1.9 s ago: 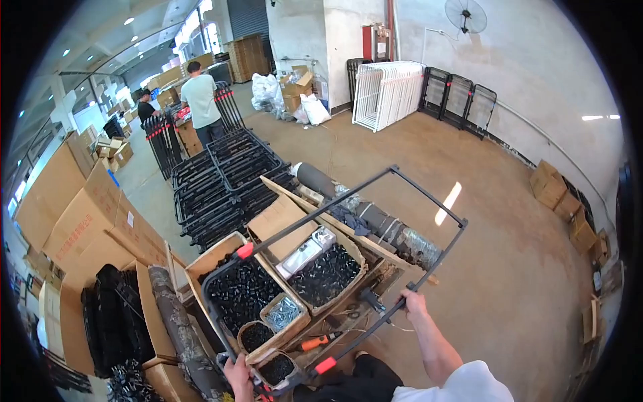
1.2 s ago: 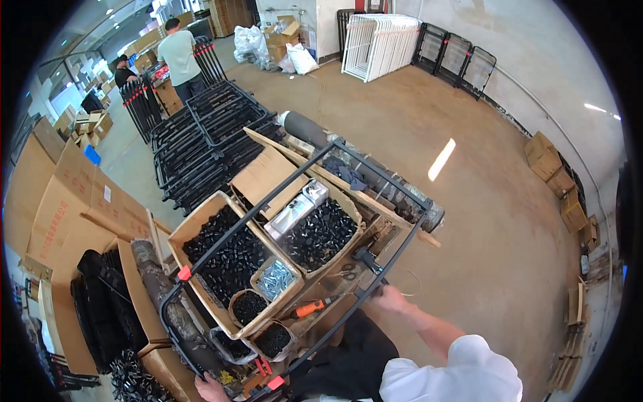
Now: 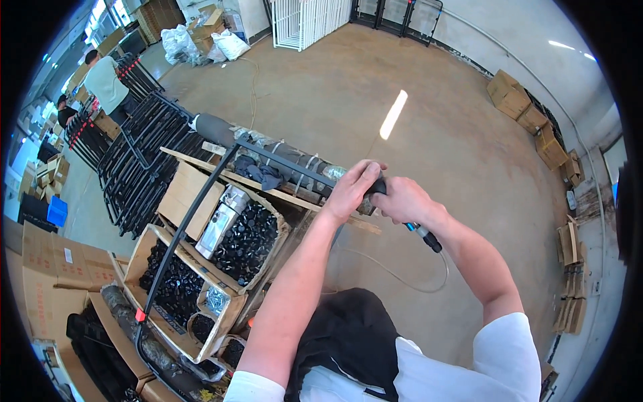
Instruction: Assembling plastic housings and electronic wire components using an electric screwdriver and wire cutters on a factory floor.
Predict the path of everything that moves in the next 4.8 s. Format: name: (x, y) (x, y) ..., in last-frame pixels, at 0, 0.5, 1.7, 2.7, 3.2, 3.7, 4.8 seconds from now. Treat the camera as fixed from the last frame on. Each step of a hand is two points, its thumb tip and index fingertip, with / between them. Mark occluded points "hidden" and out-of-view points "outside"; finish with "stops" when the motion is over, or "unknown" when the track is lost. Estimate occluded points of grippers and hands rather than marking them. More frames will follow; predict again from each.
black pneumatic drill with air hose: (378, 188) (371, 182) (366, 181) (222, 118) (224, 118) (230, 121) (184, 326)
left hand: (376, 169)/(386, 169) (371, 164)/(377, 167) (370, 163)/(375, 164) (218, 104)/(225, 105) (218, 105)/(225, 106) (223, 107)/(230, 109) (170, 318)/(185, 320)
right hand: (376, 199)/(386, 206) (371, 194)/(382, 203) (374, 206)/(378, 203) (226, 126)/(235, 130) (228, 127)/(239, 130) (234, 132)/(240, 133) (202, 331)/(177, 318)

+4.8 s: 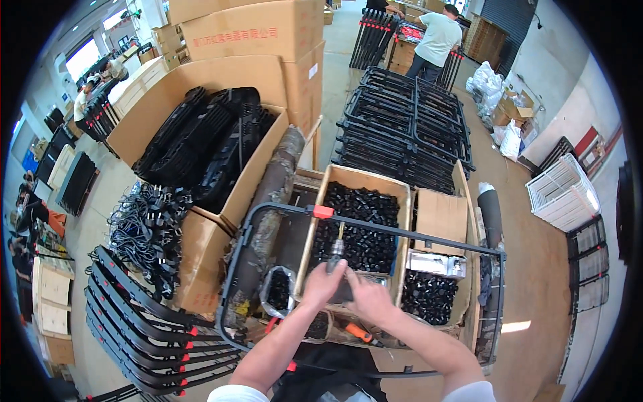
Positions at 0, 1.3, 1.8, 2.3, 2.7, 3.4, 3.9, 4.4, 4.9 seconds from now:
black pneumatic drill with air hose: (340, 276) (308, 261) (309, 258) (307, 259) (305, 261) (318, 266) (318, 262) stops
left hand: (346, 261)/(339, 270) (310, 248)/(301, 256) (311, 244)/(300, 249) (314, 248)/(295, 250) (312, 251)/(294, 252) (324, 256)/(306, 257) (324, 253)/(306, 251) unknown
right hand: (349, 302)/(353, 270) (311, 283)/(320, 254) (311, 280)/(319, 252) (308, 281)/(312, 262) (307, 285)/(310, 265) (321, 290)/(331, 263) (319, 287)/(331, 258) (321, 284)/(333, 253) (321, 283)/(326, 264)

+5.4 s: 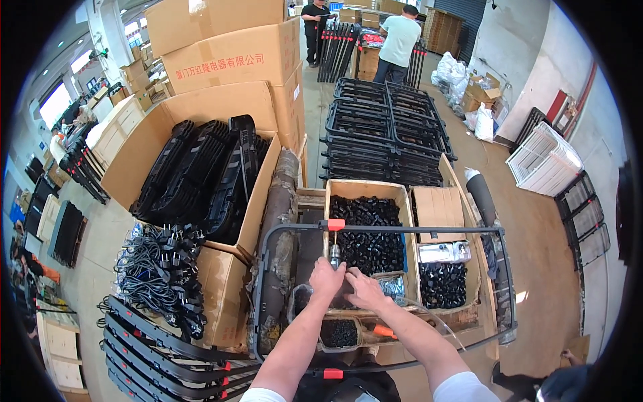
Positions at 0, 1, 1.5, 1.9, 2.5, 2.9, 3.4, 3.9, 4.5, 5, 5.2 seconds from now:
black pneumatic drill with air hose: (339, 274) outside outside outside (322, 399) (322, 400) outside outside (337, 398) stops
left hand: (344, 264)/(326, 265) outside (321, 393)/(318, 394) (324, 391)/(316, 391) (325, 387)/(316, 385) (324, 389)/(315, 387) (329, 395)/(323, 395) (336, 391)/(329, 391) (340, 388)/(329, 386) stops
right hand: (346, 297)/(346, 276) outside outside/(330, 397) outside/(332, 394) outside/(330, 396) outside/(328, 401) outside outside/(344, 397) outside/(347, 389) outside/(344, 392) outside/(344, 396)

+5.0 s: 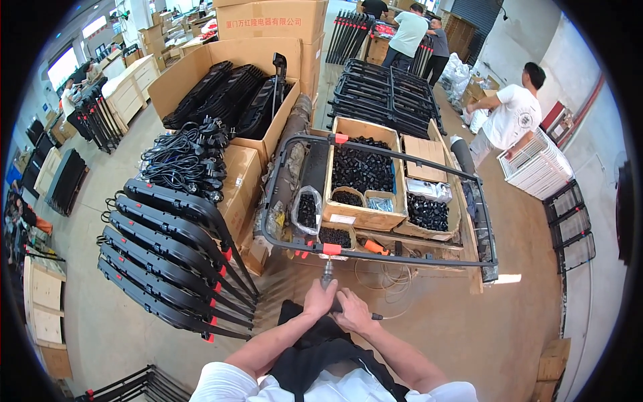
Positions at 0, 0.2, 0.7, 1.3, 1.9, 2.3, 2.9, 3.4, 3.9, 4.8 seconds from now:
black pneumatic drill with air hose: (332, 291) (331, 294) (329, 301) (383, 311) (429, 259) (428, 265) stops
small black plastic cap: hidden hidden hidden hidden hidden hidden hidden (471, 250) (487, 269) (488, 274)
left hand: (335, 281)/(322, 286) (335, 284)/(322, 289) (333, 293)/(321, 296) (370, 307)/(365, 305) (406, 214)/(406, 208) (427, 218)/(431, 215) (465, 176)/(465, 173) (470, 175)/(472, 173) stops
right hand: (334, 314)/(338, 293) (334, 316)/(338, 298) (337, 321)/(336, 304) (376, 328)/(389, 314) (426, 272)/(435, 263) (436, 290)/(434, 293) (433, 226)/(432, 224) (475, 248)/(475, 246) (489, 266)/(492, 263) (490, 271)/(493, 269)

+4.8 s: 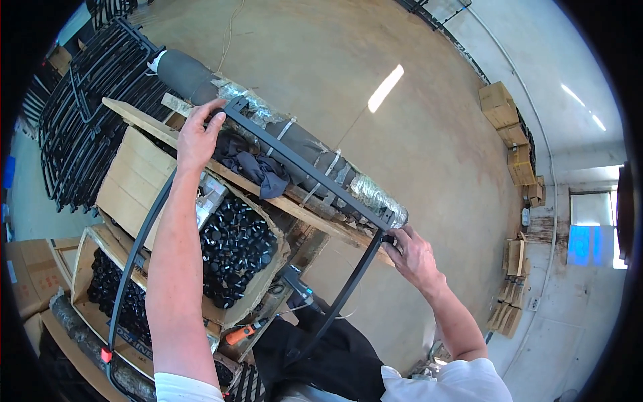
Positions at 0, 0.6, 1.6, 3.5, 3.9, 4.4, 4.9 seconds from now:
left hand: (223, 115)/(222, 102) (221, 113)/(223, 103) (227, 113)/(228, 103) (229, 111)/(218, 105) (200, 284)/(193, 272) (247, 393)/(245, 390) (246, 386)/(240, 382)
right hand: (389, 247)/(391, 234) (385, 243)/(397, 233) (409, 250)/(411, 243) (374, 228)/(393, 224) (248, 120)/(234, 105) (227, 108)/(242, 94) (232, 93)/(247, 89)

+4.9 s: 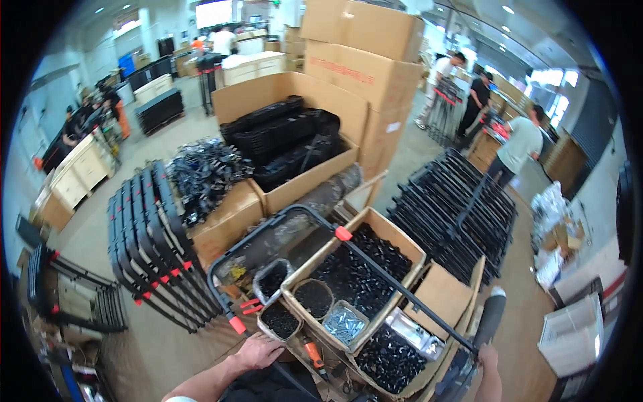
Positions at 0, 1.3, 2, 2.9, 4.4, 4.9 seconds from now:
bundled black power cord: hidden hidden (196, 159) (189, 185) (257, 281) (241, 321)
left hand: (282, 352)/(285, 346) (222, 251)/(222, 251) (199, 153)/(190, 164) (196, 201)/(202, 189) (248, 285)/(247, 299) (224, 329)/(222, 341)
right hand: (481, 348)/(481, 355) (479, 345)/(487, 346) (470, 349)/(472, 354) (480, 344)/(482, 350) (288, 265)/(281, 269) (352, 275)/(337, 276)

